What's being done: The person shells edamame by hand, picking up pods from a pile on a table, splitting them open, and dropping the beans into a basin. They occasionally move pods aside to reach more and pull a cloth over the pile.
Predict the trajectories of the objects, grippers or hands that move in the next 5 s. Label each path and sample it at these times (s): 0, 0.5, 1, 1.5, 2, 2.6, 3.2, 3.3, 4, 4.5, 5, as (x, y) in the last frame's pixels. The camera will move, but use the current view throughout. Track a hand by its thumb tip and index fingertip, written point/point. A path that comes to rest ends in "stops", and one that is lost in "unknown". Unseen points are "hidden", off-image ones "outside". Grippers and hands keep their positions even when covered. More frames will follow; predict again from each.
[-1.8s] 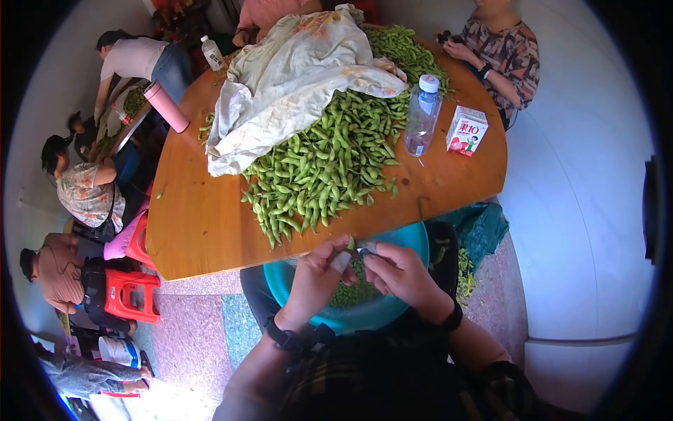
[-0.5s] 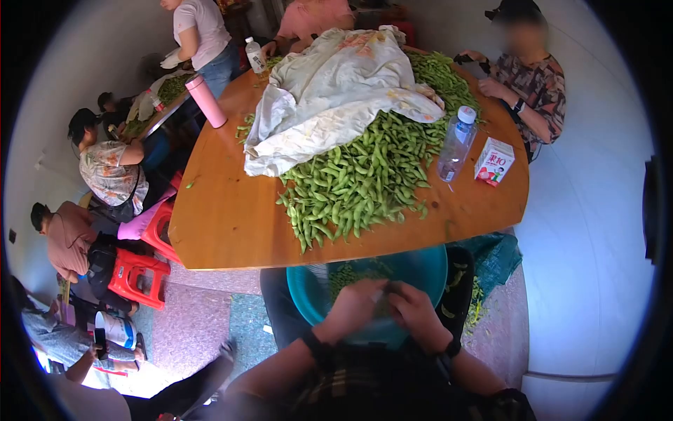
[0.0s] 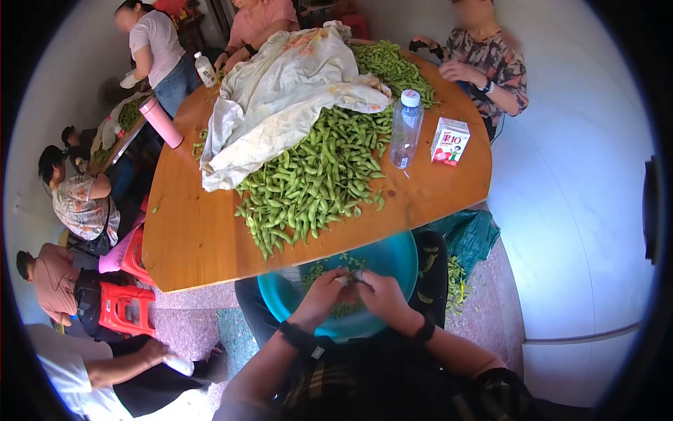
green edamame pod: hidden hidden hidden hidden (322, 269) (356, 271) (349, 278) (348, 278) (351, 275) (357, 271) (426, 265)
left hand: (345, 279)/(353, 274) (347, 283)/(356, 274) (302, 275)/(301, 265) (261, 258)/(256, 253) (323, 278)/(320, 258) (347, 282)/(352, 263) (338, 280)/(347, 271) (338, 282)/(347, 273) (345, 275)/(352, 267) (343, 273)/(344, 264) (326, 281)/(327, 273)
right hand: (360, 285)/(362, 284) (361, 285)/(360, 279) (455, 265)/(452, 262) (380, 278)/(377, 273) (334, 279)/(338, 288) (361, 277)/(361, 283) (357, 282)/(358, 281) (356, 284)/(357, 281) (353, 283)/(355, 281) (362, 276)/(373, 276) (421, 274)/(426, 269)

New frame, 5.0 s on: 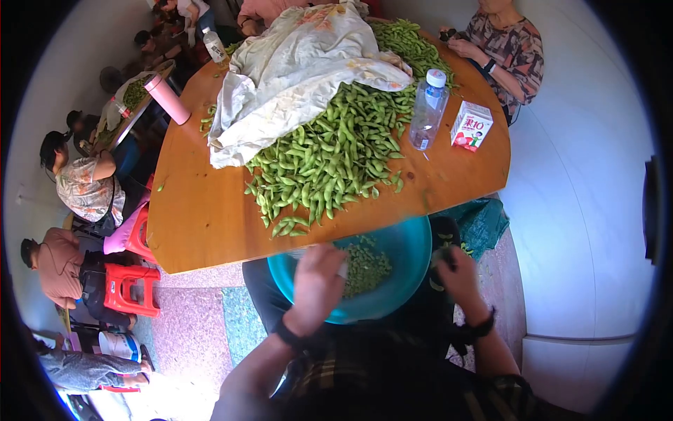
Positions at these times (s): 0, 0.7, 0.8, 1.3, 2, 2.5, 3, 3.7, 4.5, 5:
green edamame pod: hidden (349, 240) (354, 245) (370, 257) (370, 258) (367, 262) (367, 255) (367, 257) (373, 261) (371, 253)
left hand: (341, 265)/(342, 256) (337, 244)/(343, 229) (345, 254)/(353, 236) (361, 271)/(370, 245) (365, 268)/(370, 248) (355, 268)/(365, 254) (351, 252)/(357, 248) (352, 252)/(361, 250) (365, 269)/(365, 266) (370, 271)/(376, 274)
right hand: (438, 261)/(442, 257) (375, 252)/(372, 261) (371, 256)/(375, 270) (380, 269)/(383, 281) (375, 266)/(376, 274) (378, 264)/(373, 272) (376, 262)/(375, 268) (374, 264)/(381, 267) (376, 259)/(378, 262) (381, 265)/(382, 269)

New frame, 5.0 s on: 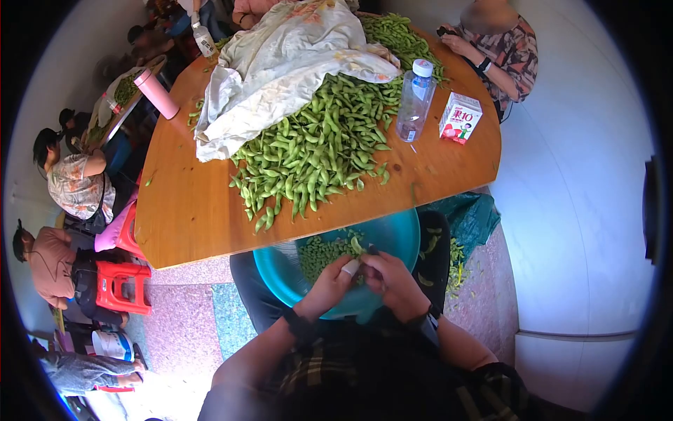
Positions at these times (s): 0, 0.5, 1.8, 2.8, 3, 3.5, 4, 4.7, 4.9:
green edamame pod: hidden hidden hidden hidden hidden hidden hidden (299, 242) (344, 249)
left hand: (355, 265)/(362, 268) (321, 258)/(320, 252) (349, 262)/(354, 244) (344, 256)/(352, 252) (342, 257)/(351, 255) (341, 262)/(351, 260) (275, 235)/(272, 225) (295, 240)/(301, 229) (334, 260)/(342, 237)
right hand: (366, 258)/(368, 263) (469, 245)/(469, 243) (361, 263)/(358, 266) (360, 260)/(363, 261) (358, 263)/(361, 265) (368, 259)/(367, 262) (471, 246)/(467, 237) (352, 259)/(351, 260) (354, 263)/(357, 271)

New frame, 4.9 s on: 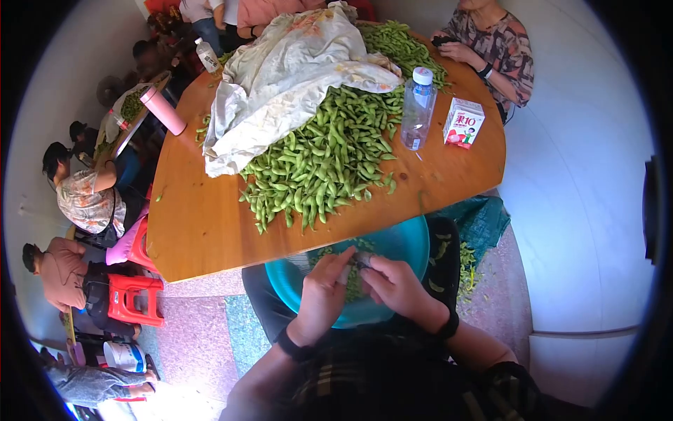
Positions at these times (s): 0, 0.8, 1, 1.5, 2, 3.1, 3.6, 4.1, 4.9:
green edamame pod: (353, 259) (372, 262) (366, 262) (369, 256) (371, 262) (367, 260) (363, 258) hidden hidden
left hand: (344, 270)/(351, 247) (357, 276)/(368, 255) (355, 271)/(364, 252) (362, 271)/(364, 243) (363, 273)/(367, 250) (364, 266)/(366, 256) (357, 266)/(365, 256) (287, 228)/(285, 218) (338, 253)/(337, 227)
right hand: (364, 273)/(367, 280) (375, 275)/(371, 277) (373, 272)/(373, 276) (375, 267)/(372, 269) (376, 272)/(374, 273) (370, 266)/(369, 260) (374, 263)/(367, 262) (471, 248)/(466, 250) (362, 254)/(362, 264)

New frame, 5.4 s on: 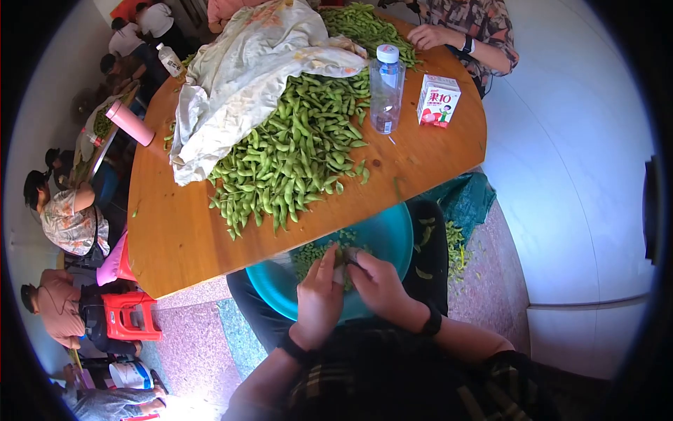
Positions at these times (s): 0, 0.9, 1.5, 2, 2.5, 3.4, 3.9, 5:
green edamame pod: (340, 255) (349, 256) (335, 253) (331, 255) (342, 254) (359, 256) hidden hidden
left hand: (336, 268)/(335, 246) (342, 259)/(346, 252) (334, 261)/(340, 250) (323, 262)/(333, 251) (327, 267)/(336, 258) (341, 272)/(350, 256) (236, 215)/(234, 210) (338, 275)/(337, 249)
right hand: (349, 265)/(348, 268) (348, 265)/(349, 270) (348, 259)/(344, 250) (342, 266)/(338, 259) (350, 260)/(346, 255) (368, 251)/(373, 251) (459, 241)/(457, 232) (349, 272)/(352, 281)

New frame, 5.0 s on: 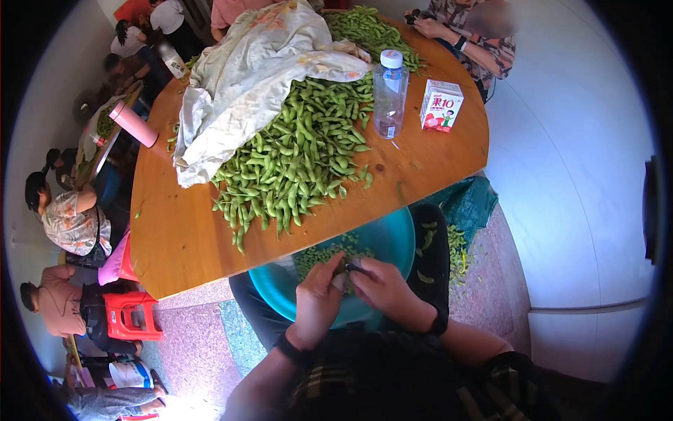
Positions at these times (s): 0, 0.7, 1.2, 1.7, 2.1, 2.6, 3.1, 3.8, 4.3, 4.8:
green edamame pod: (345, 263) (347, 262) (342, 259) (379, 244) hidden hidden hidden hidden hidden hidden
green edamame pod: hidden hidden hidden hidden hidden (332, 255) (347, 267) (351, 262) stops
left hand: (341, 278)/(340, 253) (339, 265)/(347, 252) (341, 269)/(349, 266) (330, 279)/(334, 273) (240, 240)/(234, 241) (325, 265)/(331, 250) (340, 280)/(342, 257) (341, 266)/(345, 258) (334, 256)/(342, 255) (343, 257)/(348, 251)
right hand: (352, 276)/(354, 285) (355, 267)/(353, 272) (351, 265)/(350, 270) (393, 252)/(388, 245) (432, 248)/(426, 243) (345, 270)/(348, 280) (353, 280)/(355, 287) (356, 270)/(354, 274) (349, 277)/(355, 269) (350, 279)/(365, 273)

